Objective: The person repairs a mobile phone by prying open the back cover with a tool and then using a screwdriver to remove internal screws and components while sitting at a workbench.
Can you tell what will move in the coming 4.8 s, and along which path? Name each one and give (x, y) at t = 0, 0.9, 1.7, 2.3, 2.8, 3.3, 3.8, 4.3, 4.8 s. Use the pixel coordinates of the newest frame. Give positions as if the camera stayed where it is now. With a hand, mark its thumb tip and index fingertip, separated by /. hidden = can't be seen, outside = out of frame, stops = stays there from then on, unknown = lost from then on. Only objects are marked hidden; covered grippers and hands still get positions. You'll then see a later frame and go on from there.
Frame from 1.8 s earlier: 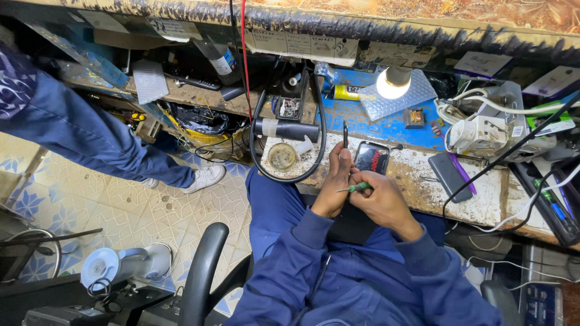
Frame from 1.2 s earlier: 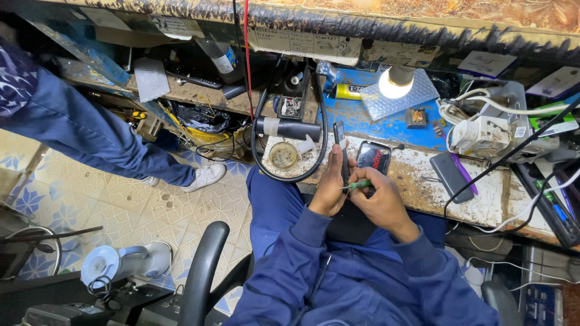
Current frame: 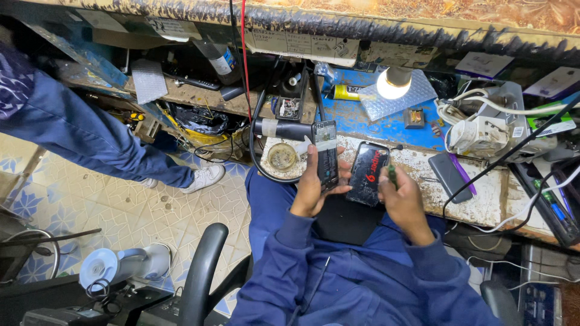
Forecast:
opened black smartphone: (326, 155) (342, 188) (304, 174) (331, 158) (334, 160) (335, 160) (338, 159) (347, 152) (347, 153)
green-handled screwdriver: (391, 170) (401, 178) (386, 171) (366, 205) (365, 200) (366, 200) (366, 199) (378, 188) (376, 190)
left hand: (309, 145)/(340, 146) (337, 176)/(351, 193) (293, 162)/(317, 176) (309, 145)/(358, 155) (314, 149)/(357, 155) (314, 148)/(357, 154) (323, 151)/(360, 155) (332, 141)/(365, 147) (330, 143)/(365, 150)
right hand: (382, 180)/(377, 184) (393, 193)/(387, 203) (379, 178)/(379, 173) (377, 216)/(379, 205) (379, 213)/(378, 203) (380, 212)/(379, 203) (381, 208)/(381, 199) (379, 194)/(386, 180) (384, 191)/(391, 193)

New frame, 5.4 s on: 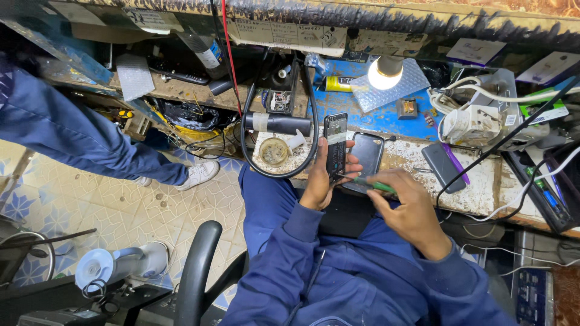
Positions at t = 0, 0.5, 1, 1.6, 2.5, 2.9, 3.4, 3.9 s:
green-handled screwdriver: (368, 183) (371, 181) (371, 181) (371, 182) (372, 182) (373, 181) (369, 182) (378, 174)
right hand: (372, 190)/(369, 189) (386, 178)/(377, 170) (388, 176)/(381, 170) (382, 182)/(379, 177) (385, 184)/(384, 177) (383, 185)/(385, 173) (381, 182)/(380, 174) (392, 178)/(386, 170)

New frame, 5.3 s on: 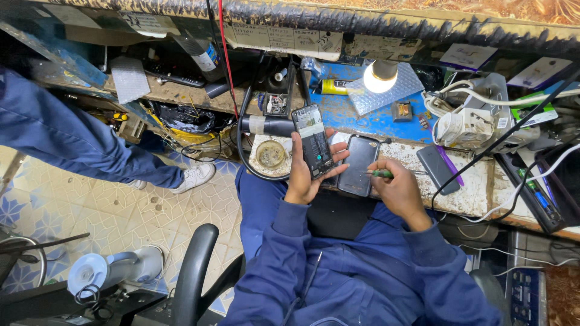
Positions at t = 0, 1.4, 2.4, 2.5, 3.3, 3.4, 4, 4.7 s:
opened black smartphone: (313, 141) (323, 147) (324, 146) (324, 147) (323, 149) (323, 149) (303, 158) (305, 166)
green-handled screwdriver: (379, 173) (358, 192) (357, 189) (353, 187) (355, 189) (357, 187) (381, 146) hidden
left hand: (293, 133)/(332, 129) (299, 136)/(348, 139) (306, 137)/(343, 143) (307, 137)/(342, 142) (305, 136)/(343, 142) (305, 136)/(343, 142) (283, 147)/(326, 151) (284, 153)/(328, 160)
right hand: (367, 177)/(368, 169) (364, 195)/(363, 187) (363, 189)/(359, 181) (361, 193)/(357, 180) (366, 188)/(364, 182) (367, 190)/(366, 182) (388, 165)/(386, 141) (268, 68)/(277, 59)

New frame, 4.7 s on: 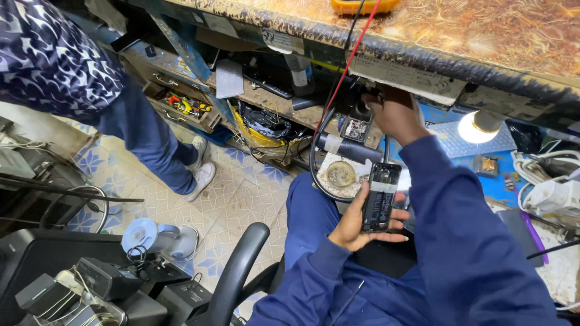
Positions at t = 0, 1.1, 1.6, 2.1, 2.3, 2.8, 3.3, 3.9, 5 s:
opened black smartphone: (381, 197) hidden (474, 315) (471, 315) (507, 300) (537, 319) (469, 291) (421, 250) (400, 228)
bright green-handled screwdriver: hidden hidden hidden hidden (334, 160) outside (501, 310) (471, 279) (429, 293)

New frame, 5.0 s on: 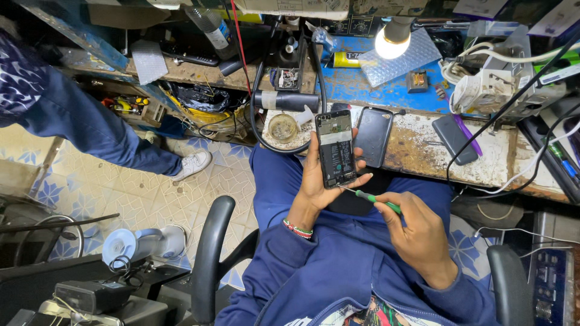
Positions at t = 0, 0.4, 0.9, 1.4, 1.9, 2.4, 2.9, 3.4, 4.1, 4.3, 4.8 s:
opened black smartphone: (336, 149) (337, 148) (337, 128) (335, 128) (356, 138) (351, 135) (351, 135) (353, 135) (346, 132) (345, 131) (341, 132)
bright green-handled screwdriver: (368, 197) (368, 195) (373, 169) (386, 160) (400, 153) (396, 174) (396, 175) (392, 175) (390, 169) (391, 166) (391, 164)
left hand: (312, 134)/(356, 133) (314, 133)/(358, 131) (317, 113)/(357, 116) (311, 112)/(353, 117) (337, 117)/(379, 141) (330, 115)/(380, 137) (329, 115)/(380, 138) (331, 116)/(378, 138) (324, 115)/(372, 132) (322, 116)/(370, 132) (317, 117)/(366, 127)
right hand: (380, 208)/(379, 200) (379, 206)/(383, 196) (381, 178)/(382, 165) (396, 164)/(395, 157) (407, 156)/(408, 150) (406, 177)/(406, 170) (409, 178)/(407, 173) (410, 173)/(414, 182) (396, 177)/(397, 163) (400, 173)/(395, 157) (400, 161)/(398, 153)

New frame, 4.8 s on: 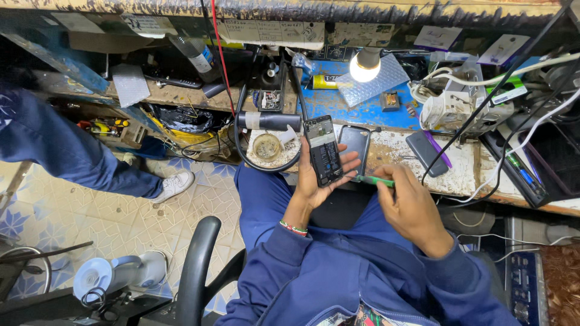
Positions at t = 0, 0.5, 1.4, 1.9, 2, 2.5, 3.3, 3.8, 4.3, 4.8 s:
opened black smartphone: (323, 150) (322, 150) (332, 152) (338, 154) (340, 152) (341, 151) (347, 158) (345, 158) (342, 156) (335, 156)
bright green-handled screwdriver: (371, 179) (371, 178) (372, 178) (380, 162) (380, 163) (364, 189) (346, 194) (342, 192) (345, 194) (350, 207)
right hand: (378, 177)/(376, 169) (382, 179)/(380, 171) (384, 178)/(382, 173) (388, 164)/(388, 159) (387, 165)/(389, 160) (374, 188)/(361, 175) (353, 194)/(351, 182) (350, 195)/(352, 182) (351, 195)/(353, 184) (347, 192)/(350, 189)

